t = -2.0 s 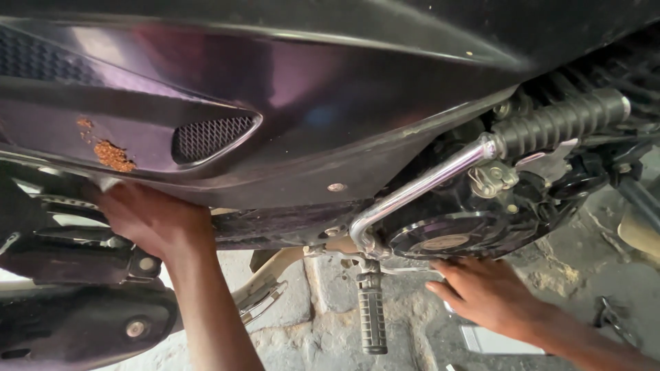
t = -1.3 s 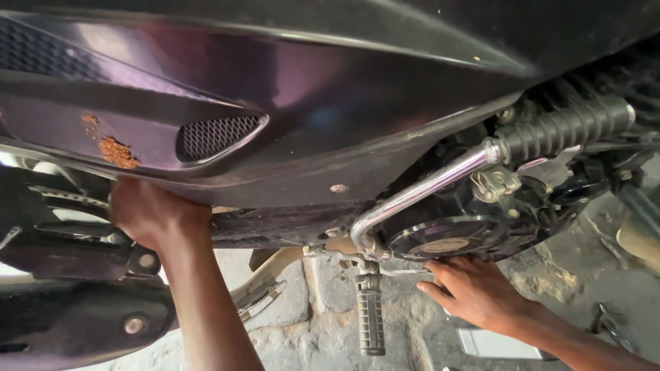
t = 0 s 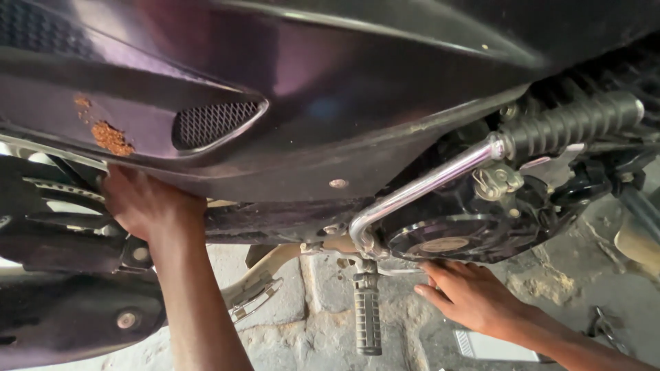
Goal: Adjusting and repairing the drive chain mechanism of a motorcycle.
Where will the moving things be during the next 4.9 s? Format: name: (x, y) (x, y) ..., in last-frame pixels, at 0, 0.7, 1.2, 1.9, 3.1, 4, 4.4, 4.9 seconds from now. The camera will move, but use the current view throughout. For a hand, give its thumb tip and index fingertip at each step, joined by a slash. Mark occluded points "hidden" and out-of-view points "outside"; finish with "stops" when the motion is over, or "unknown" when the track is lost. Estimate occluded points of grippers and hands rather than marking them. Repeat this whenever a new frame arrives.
motorcycle rear wheel: (67, 180) (61, 182) (53, 177) (58, 175) (59, 175) (52, 175) (57, 174) (62, 176)
metal rear brake pedal: (427, 275) (422, 275) (409, 275) (421, 273) (421, 275) (422, 275) (419, 274) (425, 277)
left hand: (185, 157)/(146, 154) (178, 153)/(148, 155) (174, 150)/(114, 139) (181, 152)/(127, 142) (178, 147)/(123, 135) (178, 148)/(140, 148) (164, 149)/(127, 149) (186, 154)/(150, 161)
right hand: (421, 288)/(427, 272) (416, 275)/(415, 267) (409, 276)/(418, 276) (413, 286)/(418, 271) (419, 272)/(422, 282) (414, 279)/(424, 281) (408, 284)/(411, 270) (418, 284)/(424, 275)

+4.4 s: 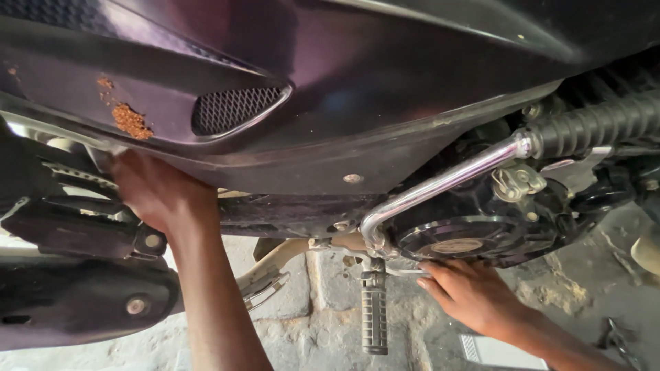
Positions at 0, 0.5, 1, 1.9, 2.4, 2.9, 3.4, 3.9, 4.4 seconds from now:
motorcycle rear wheel: (72, 163) (77, 166) (70, 165) (71, 161) (70, 159) (72, 158) (86, 161) stops
metal rear brake pedal: (429, 277) (435, 280) (417, 282) (428, 277) (421, 278) (446, 286) (442, 288) (465, 293) (463, 294)
left hand: (180, 142)/(143, 140) (201, 148)/(165, 153) (147, 130)/(125, 137) (169, 146)/(158, 155) (186, 156)/(165, 165) (169, 146)/(138, 144) (301, 256)/(287, 242) (299, 229)/(304, 226) (294, 223)/(295, 216)
right hand: (417, 287)/(420, 273) (428, 288)/(434, 278) (413, 278)/(421, 286) (418, 281)/(428, 282) (413, 277)/(416, 274) (443, 284)/(439, 260) (434, 313)/(436, 278) (468, 315)/(468, 275) (466, 317)/(467, 278)

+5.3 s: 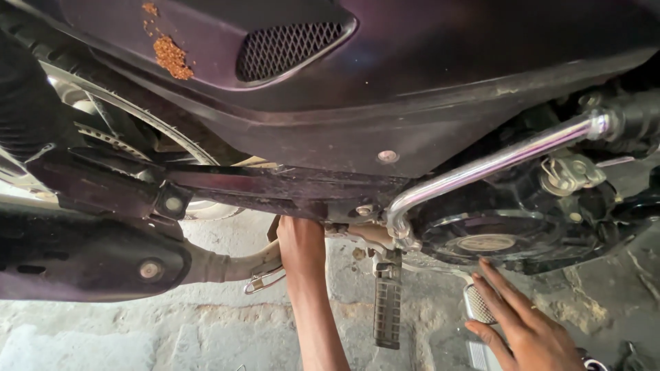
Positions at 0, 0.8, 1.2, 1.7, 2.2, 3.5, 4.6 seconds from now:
left hand: (311, 215)/(315, 205) (400, 284)/(366, 266) (397, 283)/(367, 267) (190, 132)/(157, 110) (126, 80)/(106, 70) (237, 163)/(234, 171) (231, 140)/(211, 108)
right hand: (475, 326)/(479, 270) (491, 333)/(479, 301) (500, 331)/(481, 296) (475, 324)/(466, 278) (470, 322)/(466, 277) (491, 336)/(478, 286) (509, 341)/(503, 298)

